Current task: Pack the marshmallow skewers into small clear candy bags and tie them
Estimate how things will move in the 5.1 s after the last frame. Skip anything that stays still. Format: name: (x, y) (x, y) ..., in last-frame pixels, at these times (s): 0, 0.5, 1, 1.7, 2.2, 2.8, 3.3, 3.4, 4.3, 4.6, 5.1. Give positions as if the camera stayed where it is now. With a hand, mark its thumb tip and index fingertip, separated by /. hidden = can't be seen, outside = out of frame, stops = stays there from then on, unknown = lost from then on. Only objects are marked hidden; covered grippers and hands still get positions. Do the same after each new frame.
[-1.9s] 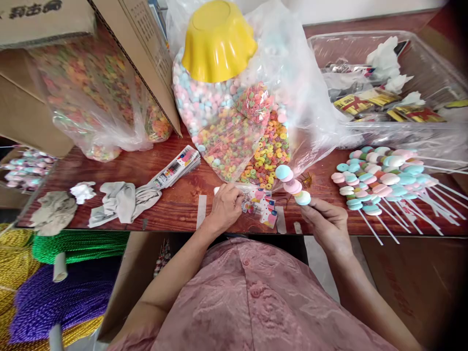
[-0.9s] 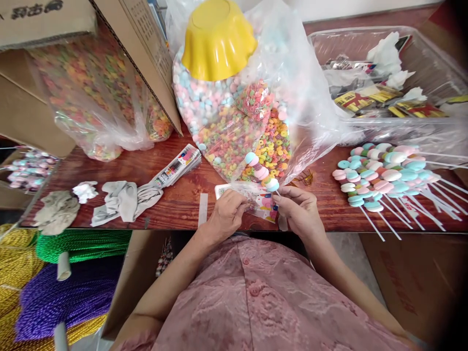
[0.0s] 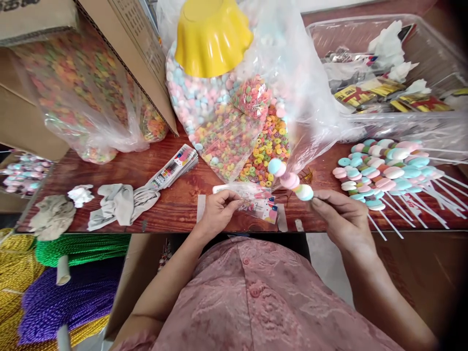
marshmallow skewer, blue-pink-blue: (290, 181) (300, 208) (306, 209) (289, 215) (274, 210) (263, 213) (253, 214) (254, 214) (253, 204) (244, 204) (239, 202)
small clear printed candy bag: (247, 202) (250, 204) (256, 202) (254, 203) (253, 204) (248, 211) (242, 209) (243, 210) (242, 203) (236, 202) (235, 200)
left hand: (243, 201)/(239, 204) (245, 201)/(241, 206) (249, 203)/(249, 204) (249, 204)/(250, 205) (250, 207)/(251, 210) (256, 218)/(248, 208) (243, 204)/(242, 203) (245, 209)/(244, 208) (246, 219)/(252, 179) (235, 205)/(236, 203) (237, 199)/(237, 199)
right hand: (313, 201)/(308, 197) (332, 220)/(329, 216) (333, 225)/(332, 221) (317, 230)/(311, 226) (302, 223)/(293, 221) (293, 222)/(284, 220) (286, 235)/(274, 228) (288, 230)/(277, 226) (283, 209)/(275, 209) (276, 211)/(267, 210) (259, 207)/(263, 217)

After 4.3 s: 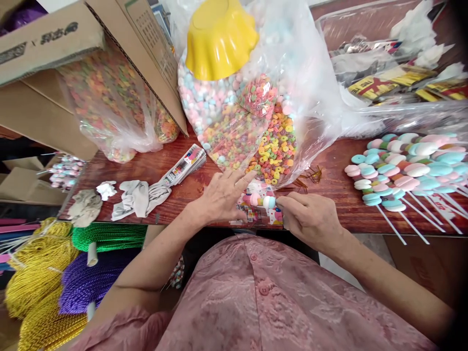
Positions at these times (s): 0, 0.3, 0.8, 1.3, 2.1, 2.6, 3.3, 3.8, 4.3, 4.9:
marshmallow skewer, blue-pink-blue: (256, 200) (247, 199) (243, 199) (241, 195) (242, 201) (234, 209) (241, 203) (232, 241) (239, 226) (247, 209)
small clear printed candy bag: (246, 200) (241, 199) (239, 197) (239, 195) (242, 201) (234, 209) (241, 203) (232, 241) (239, 226) (247, 209)
left hand: (250, 215)/(256, 176) (240, 201)/(241, 200) (241, 196)/(242, 196) (239, 201)/(244, 187) (254, 212)/(257, 195) (254, 198)/(250, 206) (245, 209)/(246, 211) (258, 237)/(245, 245) (252, 199)/(244, 210) (269, 197)/(266, 208)
right hand: (286, 206)/(278, 205) (278, 207)/(269, 206) (262, 204)/(266, 213) (261, 199)/(256, 203) (261, 196)/(259, 200) (258, 194)/(248, 190) (259, 202)/(259, 209) (261, 225)/(264, 232) (297, 190)/(297, 194) (275, 201)/(266, 202)

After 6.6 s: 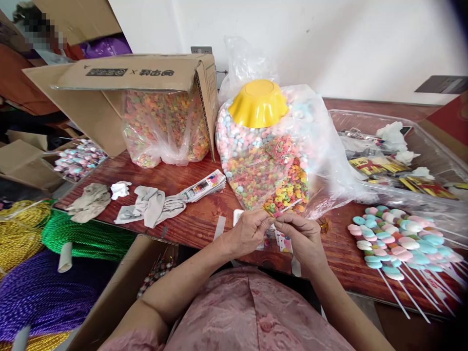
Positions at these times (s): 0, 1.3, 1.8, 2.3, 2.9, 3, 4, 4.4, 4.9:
marshmallow skewer, blue-pink-blue: (262, 229) (257, 260) (256, 207) (270, 200) (253, 224) (250, 218) (169, 299) hidden hidden
small clear printed candy bag: (262, 229) (257, 260) (256, 207) (270, 200) (253, 224) (250, 218) (169, 299) hidden hidden
gold twist tie: (273, 220) hidden (275, 224) (257, 228) (248, 242) (244, 243) hidden hidden hidden
left hand: (275, 220)/(265, 232) (262, 279)/(268, 256) (275, 242)/(274, 248) (258, 240)/(260, 241) (258, 250)/(252, 251) (256, 263)/(251, 254) (190, 280)/(197, 272) (265, 240)/(267, 240) (259, 238)/(260, 241)
right hand: (276, 224)/(275, 225) (278, 268)/(275, 269) (277, 225)/(281, 235) (263, 231)/(262, 237) (257, 249)/(248, 251) (253, 249)/(245, 253) (302, 250)/(297, 252) (460, 248)/(457, 244) unknown

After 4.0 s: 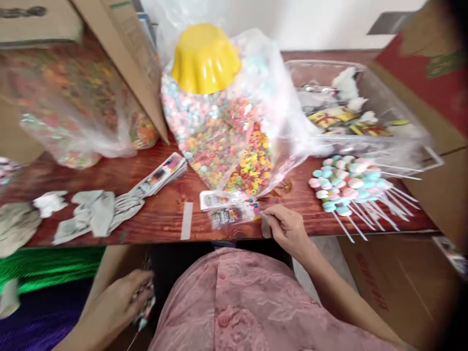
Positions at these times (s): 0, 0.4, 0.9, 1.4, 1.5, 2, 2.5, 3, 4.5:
marshmallow skewer, blue-blue-pink: hidden hidden hidden (335, 203) (299, 207) (268, 211) (266, 214) (261, 215) (239, 220)
small clear printed candy bag: (234, 214) (234, 214) (234, 214) (231, 205) (232, 206) (231, 208) (229, 208) (232, 210) (230, 216)
left hand: (166, 275)/(175, 265) (237, 215)/(240, 215) (231, 215)/(233, 217) (226, 216)/(229, 219) (227, 214)/(229, 220) (230, 211)/(228, 214) (230, 212)/(228, 215) (230, 215)/(229, 219) (237, 215)/(233, 212)
right hand: (270, 216)/(265, 219) (395, 179)/(393, 176) unknown

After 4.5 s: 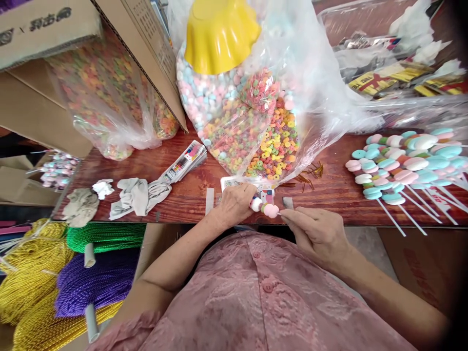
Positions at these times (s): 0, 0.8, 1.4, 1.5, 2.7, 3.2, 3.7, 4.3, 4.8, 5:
marshmallow skewer, blue-blue-pink: (258, 205) (258, 199) (257, 204) (258, 205) (251, 204) (248, 204) (249, 199) (246, 205) (238, 212) (241, 207)
small clear printed candy bag: (249, 201) (254, 198) (248, 205) (249, 207) (246, 204) (244, 204) (246, 199) (246, 205) (238, 212) (241, 207)
left hand: (256, 200)/(251, 197) (260, 203)/(264, 185) (241, 211)/(244, 209) (248, 220)/(247, 215) (247, 207)/(245, 205) (245, 208)/(247, 206) (252, 204)/(250, 198) (253, 212)/(246, 214) (263, 202)/(259, 211) (265, 194)/(258, 204)
right hand: (291, 218)/(282, 220) (280, 202)/(275, 206) (292, 205)/(280, 202) (293, 206)/(281, 203) (278, 205)/(271, 208) (266, 211)/(267, 216) (273, 202)/(269, 208) (264, 207)/(262, 209) (289, 193)/(284, 198) (278, 196)/(270, 202)

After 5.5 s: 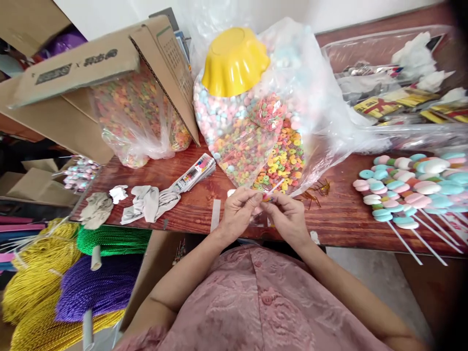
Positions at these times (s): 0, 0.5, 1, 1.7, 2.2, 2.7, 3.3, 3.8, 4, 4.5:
marshmallow skewer, blue-blue-pink: (249, 210) (246, 227) (257, 242) (260, 230) (264, 225) (258, 226) (261, 222) (258, 224) (261, 225) (257, 223)
small clear printed candy bag: (249, 210) (246, 227) (257, 242) (260, 230) (264, 225) (258, 226) (261, 222) (258, 224) (261, 225) (257, 223)
gold twist tie: hidden hidden hidden hidden (308, 194) (275, 209) (274, 214) (266, 202) stops
left hand: (264, 196)/(264, 200) (263, 212)/(251, 222) (277, 247)/(265, 253) (277, 218)/(270, 226) (277, 214)/(271, 222) (277, 214)/(276, 223) (273, 215)/(275, 217) (265, 204)/(263, 207) (267, 203)/(263, 205) (267, 205)/(266, 211)
right hand: (263, 205)/(263, 208) (269, 200)/(260, 193) (281, 238)/(285, 245) (321, 196)/(321, 201) (328, 195)/(320, 194) (284, 216)/(270, 214) (271, 213)/(278, 210) (278, 214)/(265, 210) (272, 211)/(269, 214) (278, 210)/(266, 203)

